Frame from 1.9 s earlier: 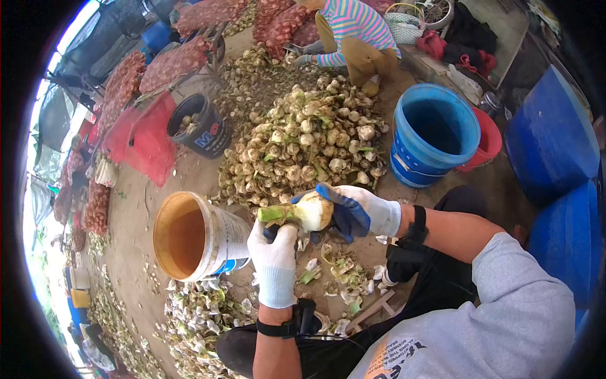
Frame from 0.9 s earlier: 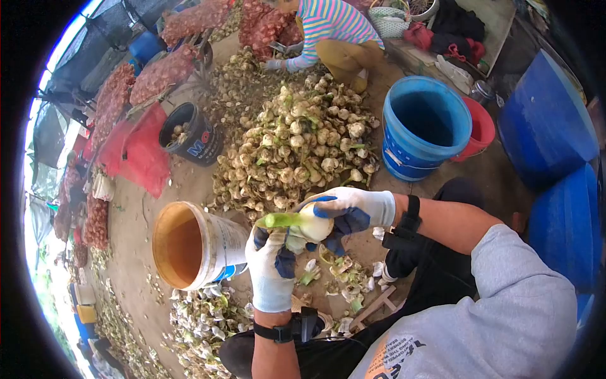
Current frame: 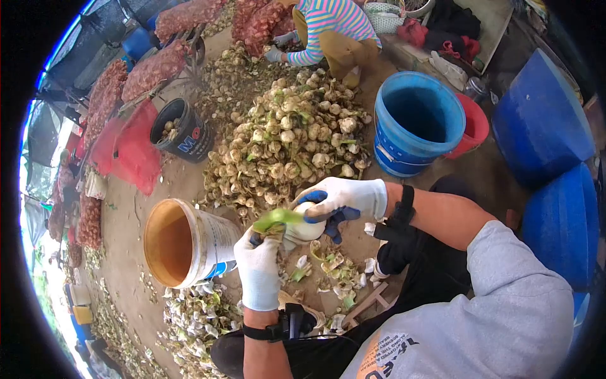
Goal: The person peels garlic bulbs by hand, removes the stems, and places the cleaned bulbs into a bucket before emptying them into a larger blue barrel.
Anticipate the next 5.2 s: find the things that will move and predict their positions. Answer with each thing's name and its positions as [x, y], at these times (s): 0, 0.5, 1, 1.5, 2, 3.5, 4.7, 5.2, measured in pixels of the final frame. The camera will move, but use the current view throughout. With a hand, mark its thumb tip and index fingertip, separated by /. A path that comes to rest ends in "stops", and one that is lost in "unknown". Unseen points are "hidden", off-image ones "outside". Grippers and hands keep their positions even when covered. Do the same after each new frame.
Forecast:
garlic bulb with green stem: [305, 223] [293, 204] [301, 209] [293, 207] [305, 198] [297, 218] hidden hidden
left hand: [273, 230]/[275, 217] [275, 227]/[269, 218] [253, 219]/[264, 212] [268, 226]/[257, 219] [303, 259]/[297, 248] [294, 229]/[293, 229] [182, 206]/[195, 205] [186, 226]/[195, 225]
right hand: [307, 210]/[294, 215] [286, 207]/[284, 194] [300, 188]/[285, 192] [304, 198]/[293, 189] [324, 192]/[308, 178] [305, 202]/[287, 194] [360, 96]/[367, 78] [306, 196]/[309, 194]

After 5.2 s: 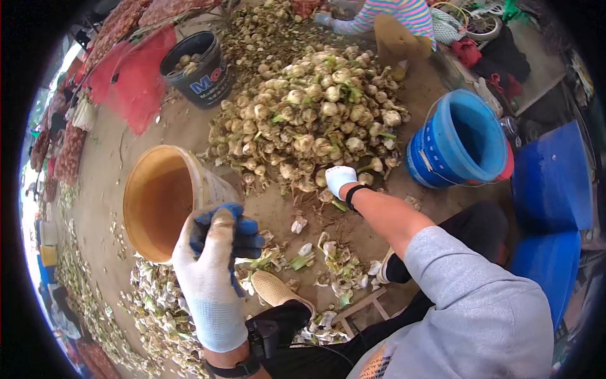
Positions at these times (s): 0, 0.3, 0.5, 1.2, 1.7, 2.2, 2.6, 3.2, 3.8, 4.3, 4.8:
garlic bulb with green stem: [323, 178] [339, 180] [377, 206] [404, 159] [389, 216] [391, 204] [397, 200] [407, 190] [432, 154] [427, 209] [389, 212]
small blue knife: hidden [305, 224] [307, 220] [320, 196] [361, 252] [325, 200] hidden hidden hidden [362, 236] [358, 234]
left hand: [219, 209]/[231, 208] [305, 225]/[291, 201] [351, 224]/[339, 194] [344, 201]/[331, 191] [364, 249]/[360, 249] [331, 196]/[330, 198] [357, 213]/[350, 203] [346, 215]/[335, 195] [341, 219]/[327, 198] [365, 248]/[354, 228] [360, 237]/[357, 221]
right hand: [333, 181]/[337, 179] [344, 168]/[347, 164] [366, 196]/[368, 179] [380, 188]/[351, 139] [385, 248]/[373, 185] [380, 238]/[375, 163] [398, 217]/[367, 160] [428, 176]/[378, 177] [420, 126]/[389, 128] [401, 214]/[390, 166] [380, 229]/[380, 200]

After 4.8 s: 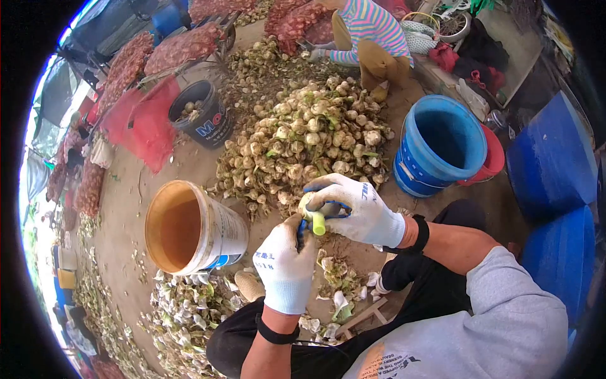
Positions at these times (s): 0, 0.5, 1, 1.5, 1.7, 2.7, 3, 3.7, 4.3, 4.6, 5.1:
garlic bulb with green stem: [312, 207] [324, 217] [334, 205] [406, 128] hidden hidden hidden hidden hidden hidden hidden
garlic bulb with long pale green stem: hidden hidden hidden hidden hidden [295, 174] [315, 211] [323, 186] [313, 197] [313, 194] [308, 193]
small blue knife: [302, 228] hidden hidden hidden hidden [289, 251] [309, 235] [286, 207] hidden hidden hidden
left hand: [304, 231]/[300, 219] [278, 210]/[290, 214] [283, 212]/[279, 210] [341, 274]/[329, 265] [333, 263]/[320, 253] [289, 255]/[281, 241] [316, 238]/[305, 227] [287, 208]/[287, 212] [292, 214]/[289, 207] [294, 211]/[287, 201] [304, 214]/[295, 205]
right hand: [319, 224]/[311, 200] [330, 207]/[310, 193] [352, 189]/[337, 178] [418, 124]/[414, 110] [418, 105]/[422, 88] [292, 184]/[293, 167] [326, 228]/[301, 197] [325, 213]/[311, 166] [321, 188]/[301, 182] [321, 182]/[304, 180] [316, 199]/[312, 170]

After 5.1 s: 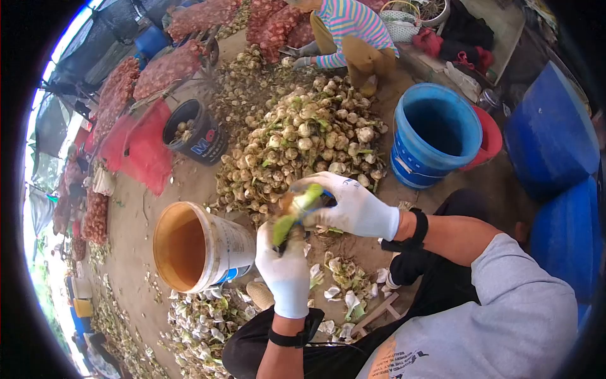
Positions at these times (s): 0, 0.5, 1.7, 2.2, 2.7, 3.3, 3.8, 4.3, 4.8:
garlic bulb with long pale green stem: [298, 205] [325, 182] [307, 232] [320, 207] [416, 102] hidden hidden hidden hidden
garlic bulb with green stem: hidden hidden hidden hidden hidden hidden [301, 189] [313, 200] [307, 210]
small blue knife: hidden hidden hidden hidden hidden [307, 281] [319, 262] [334, 236] [305, 229]
left hand: [296, 225]/[287, 217] [278, 245]/[273, 235] [279, 242]/[280, 238] [233, 240]/[238, 232] [312, 276]/[303, 274] [306, 295]/[296, 293] [341, 287]/[333, 276] [333, 238]/[318, 230] [316, 242]/[306, 240]
right hand: [305, 210]/[299, 181] [331, 171]/[315, 165] [312, 227]/[297, 208] [341, 206]/[330, 196] [418, 96]/[418, 89] [309, 192]/[307, 184] [297, 190]/[300, 185] [316, 218]/[302, 188] [319, 229]/[299, 192]

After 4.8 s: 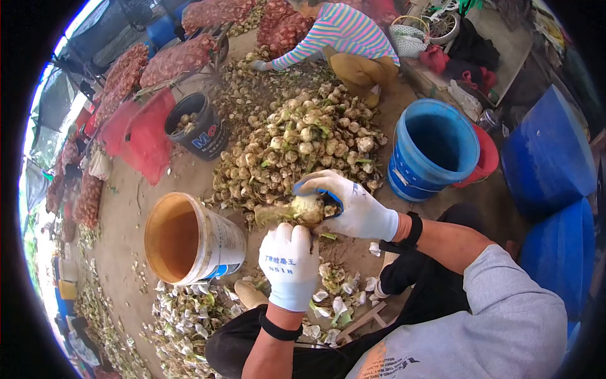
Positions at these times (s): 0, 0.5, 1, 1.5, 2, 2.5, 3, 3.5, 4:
garlic bulb with green stem: [307, 209] [309, 204] [304, 210] [310, 207] [305, 201] [316, 195] [301, 218] [291, 236] [303, 229]
small blue knife: [304, 228] [274, 217] hidden hidden hidden hidden [297, 234] [240, 236] hidden
left hand: [313, 242]/[303, 238] [267, 214]/[284, 221] [284, 225]/[280, 212] [290, 222]/[284, 212] [298, 229]/[290, 219] [306, 266]/[299, 255] [293, 245]/[287, 231] [247, 232]/[239, 237] [276, 239]/[279, 235]
right hand: [317, 228]/[301, 191] [315, 223]/[305, 184] [309, 221]/[298, 196] [316, 196]/[300, 199] [309, 205]/[312, 187] [324, 191]/[323, 182] [316, 231]/[305, 222] [329, 251]/[310, 256] [345, 238]/[329, 243]

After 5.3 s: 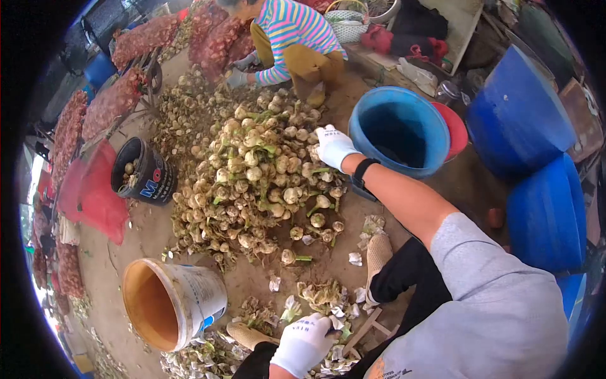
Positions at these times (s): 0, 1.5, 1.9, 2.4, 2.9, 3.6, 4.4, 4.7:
large garlic bulb with thick stem: [316, 152] [264, 285] [268, 285] [266, 273] [267, 286] [260, 275] [281, 268] [276, 287]
left hand: [332, 334]/[327, 329] [276, 322]/[265, 331] [281, 320]/[268, 327] [268, 331]/[261, 341] [251, 315]/[243, 302] [246, 308]/[240, 297] [303, 338]/[296, 330] [273, 323]/[261, 312]
right hand: [318, 148]/[320, 136] [277, 332]/[239, 283] [281, 331]/[243, 279] [277, 319]/[248, 265] [272, 291]/[243, 276] [268, 286]/[251, 267] [284, 284]/[264, 249] [286, 315]/[258, 279]

